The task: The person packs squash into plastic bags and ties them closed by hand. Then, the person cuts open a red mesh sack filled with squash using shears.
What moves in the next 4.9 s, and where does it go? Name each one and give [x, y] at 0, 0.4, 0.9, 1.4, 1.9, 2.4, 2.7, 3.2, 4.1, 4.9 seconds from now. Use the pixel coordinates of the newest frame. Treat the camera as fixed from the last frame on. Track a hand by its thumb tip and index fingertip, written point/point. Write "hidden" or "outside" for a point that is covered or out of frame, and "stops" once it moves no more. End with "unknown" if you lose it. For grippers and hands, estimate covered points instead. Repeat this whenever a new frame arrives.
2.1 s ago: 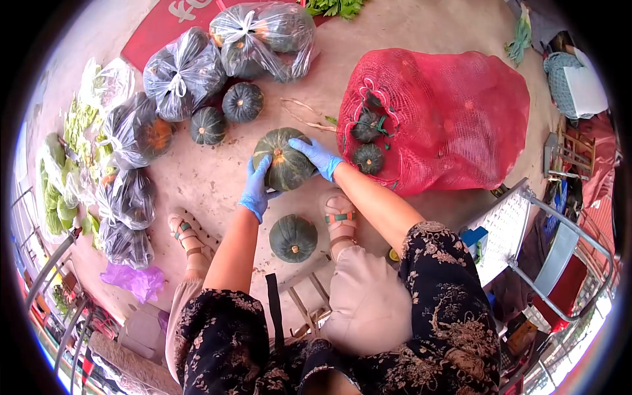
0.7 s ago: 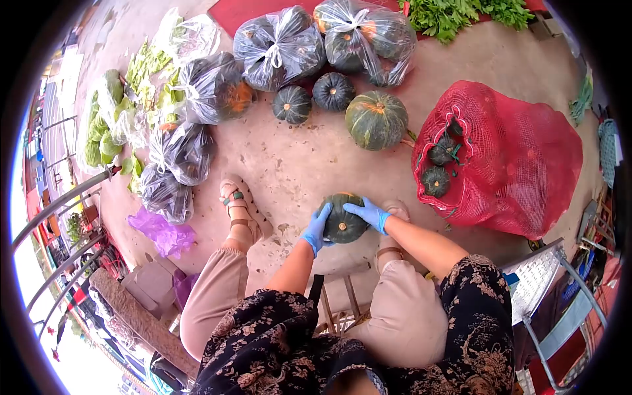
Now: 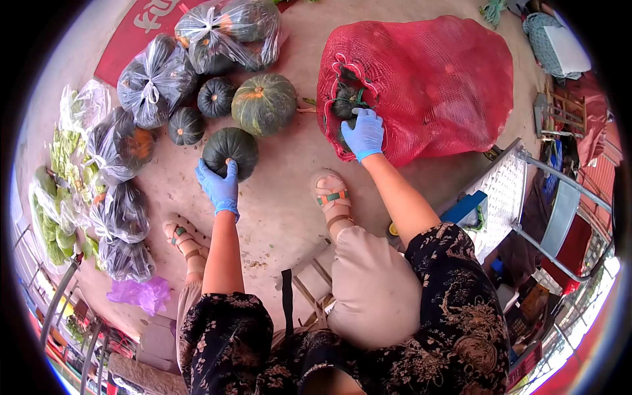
small mottled green squash: [352, 129] [347, 135] [280, 169] [273, 185] stops
small ribbed green squash: [346, 103] [346, 103] [346, 104] [335, 118] [285, 150] [280, 148] stops
round dark squash: hidden hidden hidden [348, 71] [344, 70] [340, 68] [346, 78] [361, 125] [197, 119] [192, 123]
red mesh sack of squash: [420, 89] [420, 89] [420, 89] [420, 89] [417, 87] [417, 86] [419, 84] [422, 91] [422, 86] [434, 85]
left hand: [233, 163]/[200, 160] [316, 170]/[306, 151] [278, 158]/[276, 159] [274, 170]/[256, 163] [292, 150]/[270, 139] [280, 162]/[262, 142] [280, 160]/[266, 142] [302, 161]/[297, 147] [189, 111]/[188, 109] [413, 122]/[407, 122]
right hand: [342, 124]/[357, 113] [340, 133]/[350, 118] [351, 99]/[353, 101] [350, 109]/[345, 110] [340, 118]/[334, 114] [334, 70]/[342, 49] [338, 82]/[344, 66] [366, 115]/[366, 113] [391, 100]/[416, 87] [395, 139]/[383, 124]

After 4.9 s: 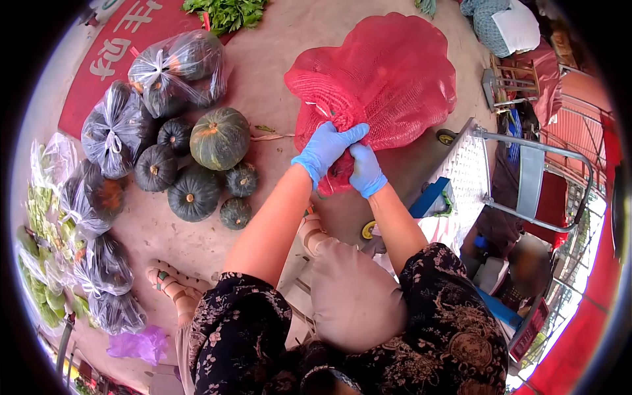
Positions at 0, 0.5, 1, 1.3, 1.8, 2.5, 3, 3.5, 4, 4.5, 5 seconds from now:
red mesh sack of squash: [373, 89] [367, 110] [363, 108] [349, 107] [337, 109] [336, 113] [343, 101] [355, 95] stops
green-handled shears: hidden hidden hidden hidden hidden hidden hidden [466, 234] [466, 234] [455, 214] [497, 342]
green tie string: [303, 105] [303, 105] [303, 105] [303, 105] [303, 105] [328, 145] [286, 144] stops
left hand: [359, 128]/[354, 130] [280, 197]/[279, 185] [255, 175]/[254, 162] [310, 110]/[309, 105] [290, 138]/[287, 129] [293, 155]/[296, 144] [284, 204]/[288, 186] [489, 348]/[499, 320] [465, 290]/[465, 279] [443, 264]/[444, 256] [493, 333]/[500, 309]
right hand: [345, 148]/[332, 136] [287, 216]/[288, 219] [295, 189]/[293, 179] [282, 210]/[276, 203] [340, 137]/[340, 137] [322, 128]/[309, 135] [320, 195]/[309, 203] [489, 322]/[472, 322] [452, 239]/[449, 232] [449, 214]/[449, 209] [477, 329]/[492, 321]

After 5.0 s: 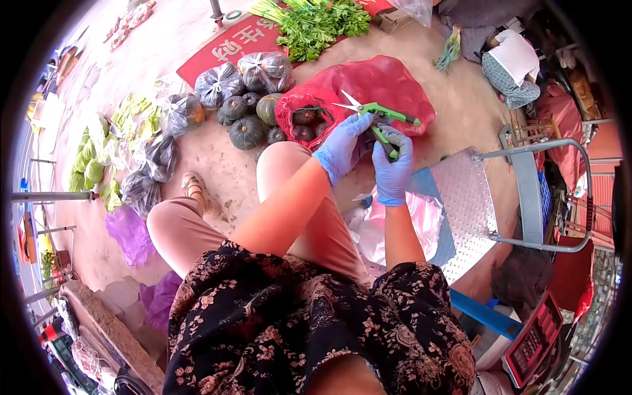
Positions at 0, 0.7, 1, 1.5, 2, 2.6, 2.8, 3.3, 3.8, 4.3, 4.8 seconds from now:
red mesh sack of squash: [357, 97] [357, 97] [351, 102] [343, 102] [343, 102] [345, 109] [349, 109] [346, 115] [345, 115] [348, 119] [348, 119]
green-handled shears: [373, 117] [317, 114] [320, 125] [316, 127] [313, 123] [326, 109] [319, 109] [317, 116] [317, 121] [320, 123] [322, 118]
green tie string: [308, 109] [308, 109] [314, 110] [301, 130] [295, 132] [294, 129] [299, 135] [299, 138] [296, 144] [299, 152] [300, 145]
left hand: [366, 110]/[382, 113] [284, 119]/[284, 115] [301, 116]/[303, 102] [295, 127]/[294, 128] [291, 119]/[292, 132] [287, 108]/[294, 111] [299, 114]/[305, 121] [294, 125]/[298, 126] [284, 126]/[288, 127] [296, 140]/[296, 137] [297, 131]/[301, 130]
right hand: [375, 143]/[386, 134] [317, 129]/[319, 120] [322, 135]/[318, 132] [325, 143]/[318, 134] [319, 141]/[314, 132] [328, 124]/[317, 120] [322, 123]/[312, 120] [317, 122]/[315, 123] [316, 132]/[309, 131] [320, 131]/[315, 130] [320, 127]/[319, 126]

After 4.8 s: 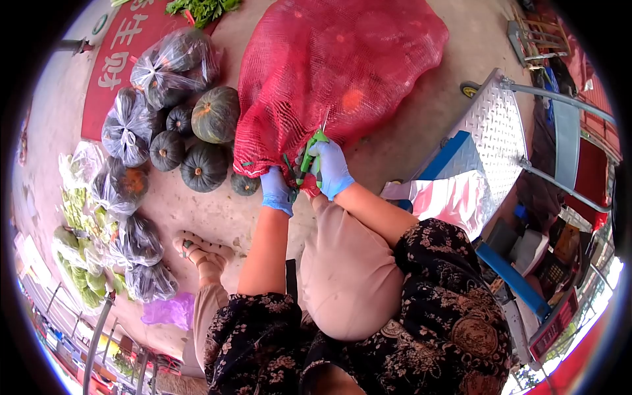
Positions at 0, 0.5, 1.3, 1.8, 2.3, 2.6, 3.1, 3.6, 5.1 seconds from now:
red mesh sack of squash: [334, 77] [332, 77] [332, 80] [330, 83] [346, 72] [341, 72] [343, 70] [337, 72] [343, 69]
green-handled shears: [315, 146] [312, 154] [316, 146] [333, 135] [351, 125] [352, 131] [355, 133] [348, 134] [396, 125]
green tie string: [290, 176] [285, 185] [289, 195] [294, 185] [304, 191] [304, 191] hidden hidden hidden
left hand: [274, 153]/[277, 143] [264, 156]/[266, 148] [273, 160]/[269, 151] [277, 163]/[273, 153] [266, 143]/[244, 111] [335, 111]/[334, 84] [329, 116]/[330, 104] [324, 122]/[328, 106] [304, 115]/[302, 99]
right hand: [312, 147]/[309, 144] [314, 157]/[300, 148] [316, 147]/[306, 142] [332, 137]/[325, 131] [351, 133]/[345, 117] [347, 138]/[339, 127] [357, 133]/[340, 129] [348, 132]/[333, 128] [400, 126]/[380, 114]

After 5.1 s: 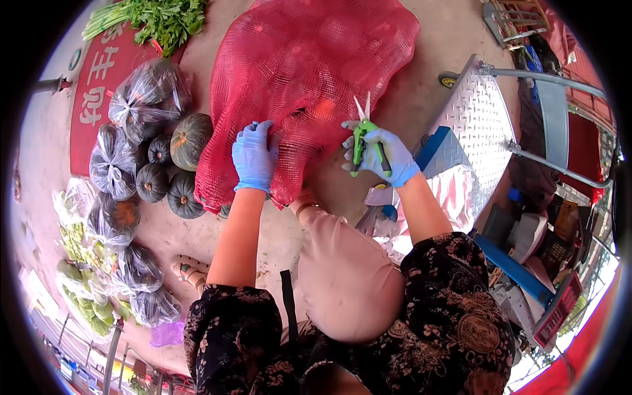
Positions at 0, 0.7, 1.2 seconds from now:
green-handled shears: [365, 135] [311, 139] [319, 118]
left hand: [273, 137]/[269, 121] [289, 114]/[284, 107] [284, 114]/[283, 109]
right hand: [369, 137]/[348, 126] [310, 142]/[302, 140] [316, 123]/[305, 117]

